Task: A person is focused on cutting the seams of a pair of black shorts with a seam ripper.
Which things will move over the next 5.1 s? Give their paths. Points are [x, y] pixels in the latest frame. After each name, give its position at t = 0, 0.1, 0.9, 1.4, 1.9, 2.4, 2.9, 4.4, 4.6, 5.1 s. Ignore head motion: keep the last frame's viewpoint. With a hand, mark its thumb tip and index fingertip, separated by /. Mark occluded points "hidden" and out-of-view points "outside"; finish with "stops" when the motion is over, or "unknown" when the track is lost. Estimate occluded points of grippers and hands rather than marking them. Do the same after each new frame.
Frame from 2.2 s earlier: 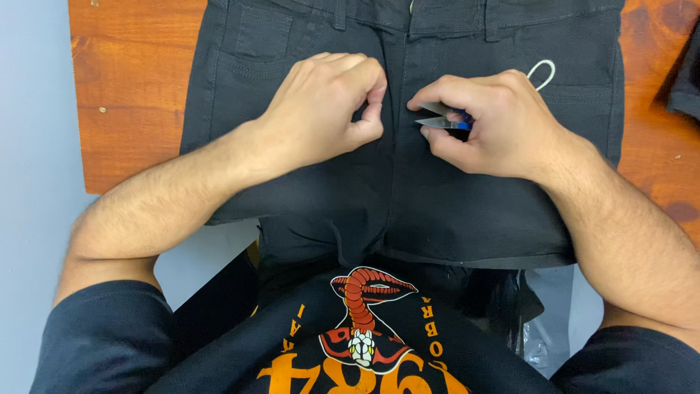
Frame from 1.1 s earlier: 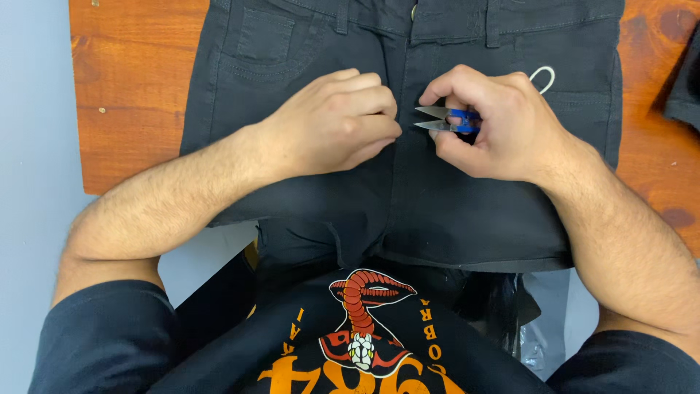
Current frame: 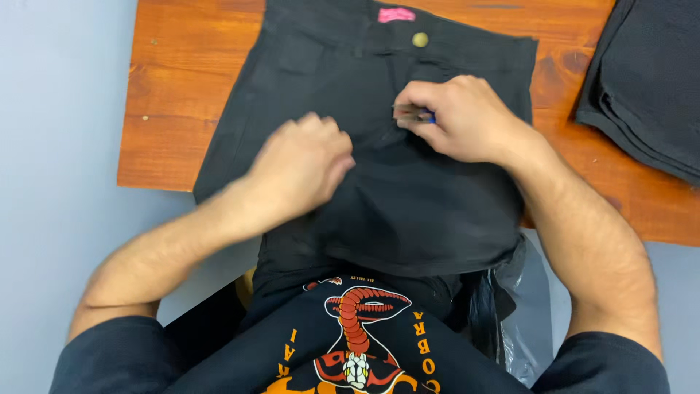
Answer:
black shorts: [374, 142] [368, 132] [364, 133] [353, 138] [349, 137] [348, 135] [349, 136] [357, 138] stops
blue thread snips with white loop: [420, 115] [426, 107] [465, 147] [466, 147] [456, 140] [457, 140] [452, 140] [491, 151] [466, 135] [448, 144]
left hand: [347, 163]/[340, 157] [332, 116]/[315, 108] [404, 156]/[400, 140] [403, 146]/[402, 133] [411, 158]/[415, 130] [412, 158]/[418, 134] [410, 159]/[417, 136] [412, 164]/[418, 148] [412, 156]/[415, 143] [412, 156]/[416, 141]
right hand: [406, 123]/[406, 114] [408, 114]/[410, 109] [406, 155]/[412, 128] [415, 142]/[432, 91] [444, 144]/[447, 114] [443, 136]/[446, 115] [437, 135]/[442, 116] [437, 139]/[442, 139] [449, 149]/[465, 105] [438, 142]/[448, 124]

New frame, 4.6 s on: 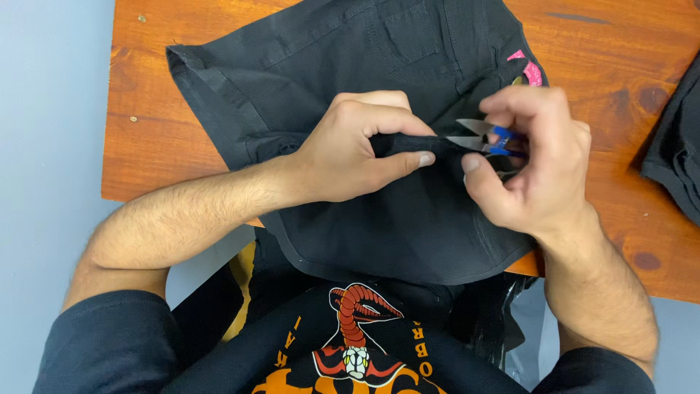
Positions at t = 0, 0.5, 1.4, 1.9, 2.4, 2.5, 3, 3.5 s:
blue thread snips with white loop: [490, 139] [470, 147] [467, 153] [459, 155] [462, 159] [461, 159] [465, 160] [492, 163]
right hand: [470, 152]/[491, 107] [459, 143]/[472, 126] [450, 148]/[461, 133] [448, 148]/[461, 147] [445, 152]/[457, 141] [442, 153]/[455, 142] [445, 151]/[458, 150] [436, 162]/[455, 141]

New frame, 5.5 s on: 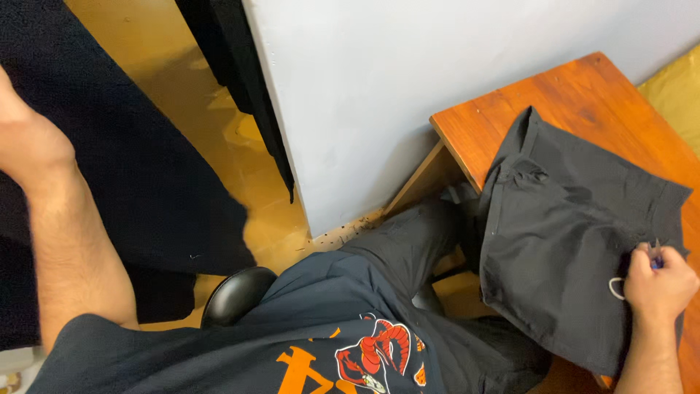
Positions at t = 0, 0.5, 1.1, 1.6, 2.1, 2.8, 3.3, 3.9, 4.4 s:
black shorts: [577, 235] [584, 229] [581, 232] [573, 229] [612, 221] [639, 217] [669, 205] [678, 206] [681, 218]
blue thread snips with white loop: [654, 257] [658, 248] [655, 250] [664, 247] [622, 286] outside outside outside outside
right hand: [644, 243]/[646, 267] [648, 239]/[653, 263] [645, 241]/[650, 264] [653, 236]/[655, 259] [612, 274]/[625, 286] outside outside outside outside

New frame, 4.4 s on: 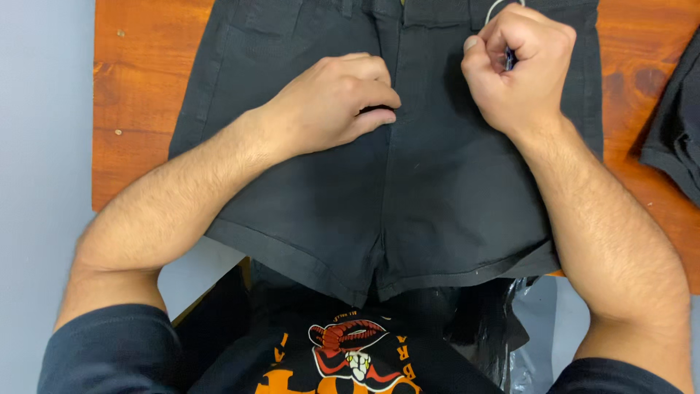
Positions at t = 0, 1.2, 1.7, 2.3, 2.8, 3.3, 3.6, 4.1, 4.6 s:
blue thread snips with white loop: [509, 59] [512, 83] [423, 113] [474, 79] [454, 120] [448, 129] [482, 111] [452, 118] [452, 121]
left hand: [396, 119]/[396, 111] [415, 89]/[402, 94] [393, 84]/[381, 92] [416, 97]/[398, 103] [416, 78]/[403, 82] [425, 84]/[412, 90] stops
right hand: [479, 41]/[503, 73] [470, 71]/[486, 90] [412, 115]/[407, 111] [446, 56]/[443, 66] [431, 100]/[428, 103] [428, 114]/[426, 114] [453, 121]/[462, 86] [450, 121]/[452, 109] [450, 123]/[452, 111]

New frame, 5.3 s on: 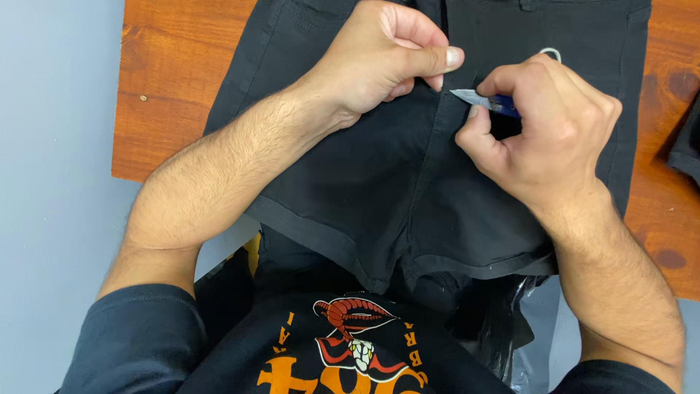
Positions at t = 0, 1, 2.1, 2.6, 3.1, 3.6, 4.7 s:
black shorts: [433, 123] [433, 123] [433, 123] [433, 123] [433, 123] [433, 123] [449, 171]
blue thread snips with white loop: [491, 103] [480, 108] [496, 101] [486, 114] [502, 97] [456, 96] [506, 275]
left hand: [463, 57]/[449, 62] [460, 59]/[447, 69] [462, 60]/[449, 65] [461, 60]/[447, 65] [459, 55]/[443, 62] [380, 87]/[358, 93] [383, 239]/[373, 202]
right hand: [488, 100]/[493, 97] [480, 107]/[485, 99] [488, 105]/[493, 94] [486, 113]/[484, 102] [484, 102]/[500, 77] [436, 79]/[464, 104] [471, 240]/[556, 225]

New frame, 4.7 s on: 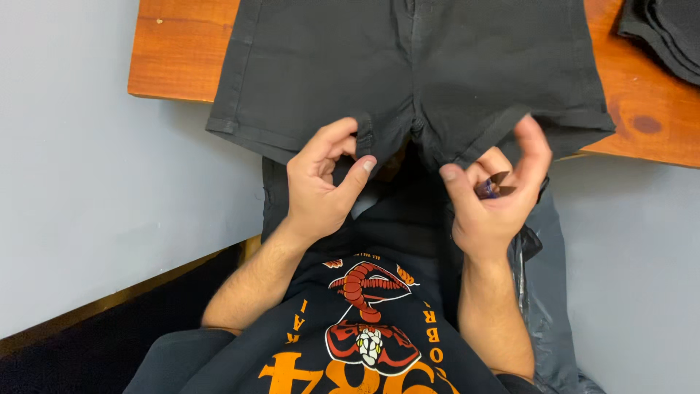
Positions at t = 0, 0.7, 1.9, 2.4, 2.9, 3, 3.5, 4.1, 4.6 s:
black shorts: [413, 60] [455, 30] outside outside outside outside outside outside outside
blue thread snips with white loop: [490, 188] [541, 192] [601, 90] hidden hidden hidden outside [551, 143] [500, 112]
left hand: [371, 159]/[358, 121] [353, 131]/[373, 78] [399, 108]/[420, 65] outside [419, 68]/[421, 20] [395, 102]/[406, 95] [306, 32]/outside [428, 28]/[413, 93] [441, 55]/[443, 39]
right hand: [453, 164]/[522, 127] [488, 162]/[612, 91] [568, 81]/[582, 92] unknown

